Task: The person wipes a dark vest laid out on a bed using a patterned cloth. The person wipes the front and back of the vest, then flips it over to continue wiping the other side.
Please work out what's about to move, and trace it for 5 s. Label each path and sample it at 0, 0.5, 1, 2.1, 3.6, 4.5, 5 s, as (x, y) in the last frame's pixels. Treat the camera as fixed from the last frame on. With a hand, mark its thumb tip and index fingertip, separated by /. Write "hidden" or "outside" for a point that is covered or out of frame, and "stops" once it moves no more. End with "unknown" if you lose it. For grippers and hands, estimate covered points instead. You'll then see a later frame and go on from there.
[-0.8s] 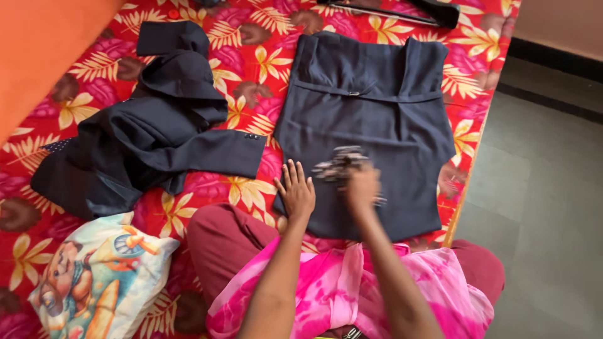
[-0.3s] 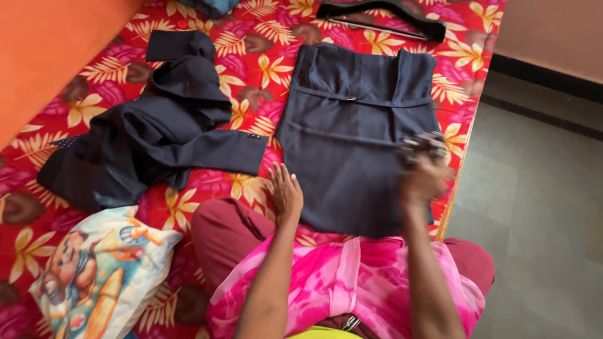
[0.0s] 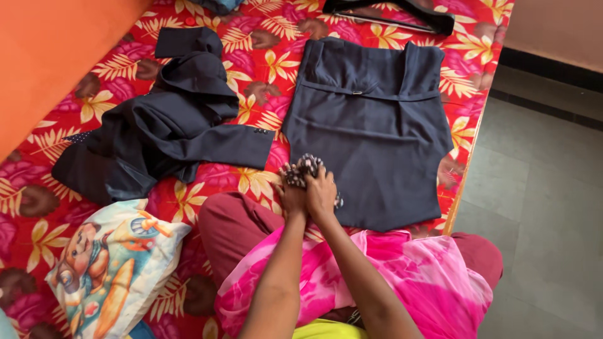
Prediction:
dark navy vest: (368, 133) (368, 133) (373, 134) (364, 156) stops
black and white patterned cloth: (305, 173) (435, 180) (415, 196) (376, 163) (328, 143) (322, 128) (327, 142)
left hand: (303, 180)/(292, 163) (307, 179)/(292, 165) (305, 175)/(294, 176) (349, 184)/(344, 169) (323, 143)/(322, 142) (314, 129)/(322, 113) (326, 136)/(321, 135)
right hand: (316, 180)/(311, 175) (441, 189)/(444, 178) (418, 198)/(444, 186) (389, 162)/(395, 148) (343, 176)/(344, 163) (349, 157)/(355, 153) (362, 153)/(369, 139)

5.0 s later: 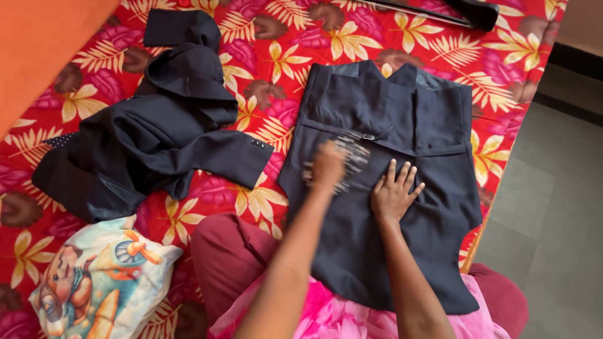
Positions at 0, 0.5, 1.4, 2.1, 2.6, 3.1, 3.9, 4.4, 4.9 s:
black and white patterned cloth: (343, 158) (341, 142) (288, 156) (362, 161) (430, 172) (382, 150) (455, 120) (489, 125) (363, 134)
left hand: (343, 152)/(337, 150) (331, 147)/(335, 142) (289, 151)/(278, 144) (346, 178)/(337, 156) (359, 182)/(342, 158) (364, 165)/(359, 146) (410, 164)/(406, 145) (407, 164)/(406, 142) (391, 155)/(382, 128)
right hand: (384, 176)/(394, 159) (383, 179)/(394, 162) (381, 177)/(394, 164) (347, 180)/(346, 167) (440, 184)/(432, 176) (387, 174)/(383, 162) (449, 145)/(443, 137) (483, 137)/(478, 133) (375, 152)/(368, 138)

